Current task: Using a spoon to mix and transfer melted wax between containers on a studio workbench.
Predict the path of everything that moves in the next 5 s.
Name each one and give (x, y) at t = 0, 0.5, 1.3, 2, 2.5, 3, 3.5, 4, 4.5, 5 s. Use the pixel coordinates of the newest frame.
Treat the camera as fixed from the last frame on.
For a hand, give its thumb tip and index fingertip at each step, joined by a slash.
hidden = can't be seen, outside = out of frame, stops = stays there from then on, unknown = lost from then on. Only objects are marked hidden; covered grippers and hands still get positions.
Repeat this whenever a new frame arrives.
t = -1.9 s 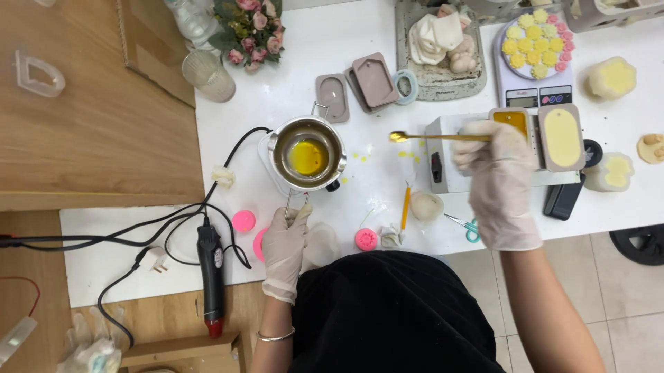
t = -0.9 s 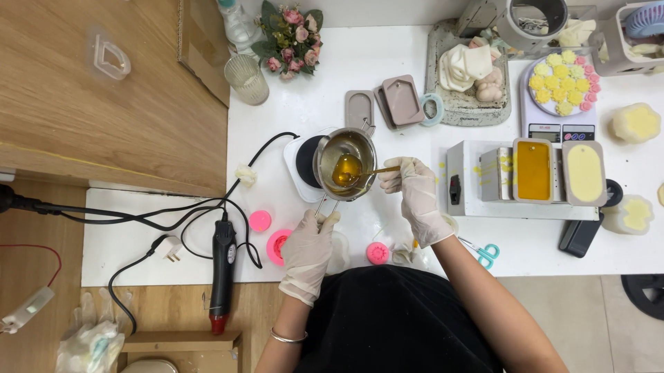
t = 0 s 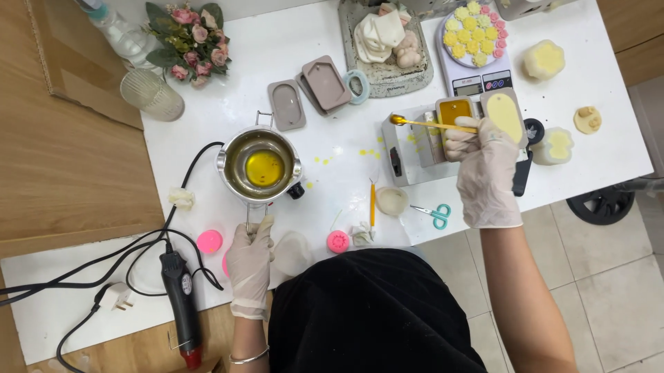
long gold spoon: (434, 124) (489, 124) (499, 120) (503, 116) (506, 114) (511, 113) (351, 145) (307, 160) (310, 159) (371, 137)
right hand: (489, 119)/(462, 122) (539, 124)/(520, 124) (555, 121)/(534, 122) (559, 113)/(537, 117) (562, 109)/(538, 115) (578, 108)/(548, 114) (401, 126)/(378, 133) (326, 137)/(318, 149) (339, 132)/(327, 145) (420, 118)/(399, 127)

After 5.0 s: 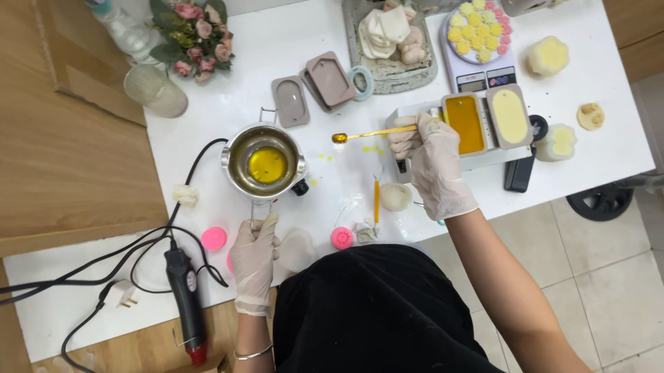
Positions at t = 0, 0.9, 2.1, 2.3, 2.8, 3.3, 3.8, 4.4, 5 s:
steel melting pot: (264, 162) (267, 164) (267, 165) (266, 164) (267, 163) (269, 162) (281, 160) (272, 162) (271, 161)
long gold spoon: (376, 133) (509, 115) (514, 114) (515, 114) (515, 124) (333, 156) (314, 161) (337, 155) (484, 120)
right hand: (425, 114)/(404, 123) (565, 113)/(539, 116) (569, 116)/(546, 117) (568, 116)/(547, 118) (573, 126)/(549, 128) (377, 133)/(358, 143) (339, 139)/(326, 150) (379, 135)/(361, 145) (542, 120)/(514, 121)

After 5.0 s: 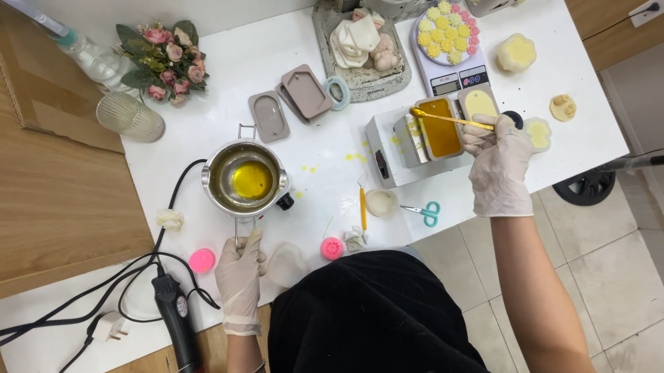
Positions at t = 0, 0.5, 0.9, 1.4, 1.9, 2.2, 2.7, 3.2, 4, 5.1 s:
long gold spoon: (452, 119) (478, 115) (480, 109) (476, 108) (474, 115) (483, 126) (334, 179) (286, 175) (311, 163) (470, 133)
right hand: (506, 115)/(480, 118) (530, 113)/(508, 114) (533, 100)/(510, 105) (529, 97)/(504, 101) (528, 101)/(502, 107) (536, 118)/(511, 123) (385, 155)/(359, 167) (307, 147)/(297, 162) (350, 132)/(332, 148) (522, 106)/(498, 121)

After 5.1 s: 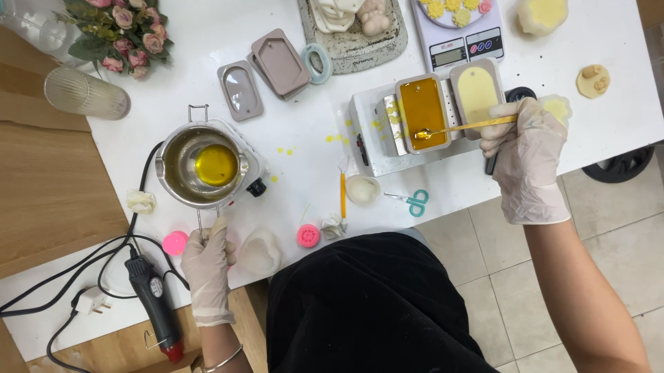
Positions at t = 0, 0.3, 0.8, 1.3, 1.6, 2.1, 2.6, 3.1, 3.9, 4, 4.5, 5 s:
steel melting pot: (201, 166) (203, 166) (203, 166) (202, 166) (199, 168) (190, 171) (197, 166) (211, 163) (209, 162) (209, 162) (215, 161) (215, 163)
long gold spoon: (466, 126) (463, 131) (466, 130) (467, 130) (474, 132) (489, 130) (271, 175) (248, 164) (266, 150) (266, 149) (247, 159) (262, 157)
left hand: (222, 222)/(222, 237) (222, 222)/(221, 240) (224, 221)/(223, 237) (224, 220)/(226, 236) (223, 221)/(225, 236) (218, 222)/(220, 233) (222, 223)/(222, 226) (230, 224)/(231, 228) stops
right hand: (532, 99)/(501, 114) (526, 97)/(495, 115) (530, 94)/(498, 114) (530, 93)/(495, 114) (539, 96)/(503, 121) (571, 101)/(525, 120) (315, 160)/(297, 164) (270, 140)/(264, 150) (300, 125)/(288, 134) (297, 124)/(286, 133) (265, 141)/(259, 148) (292, 131)/(281, 142)

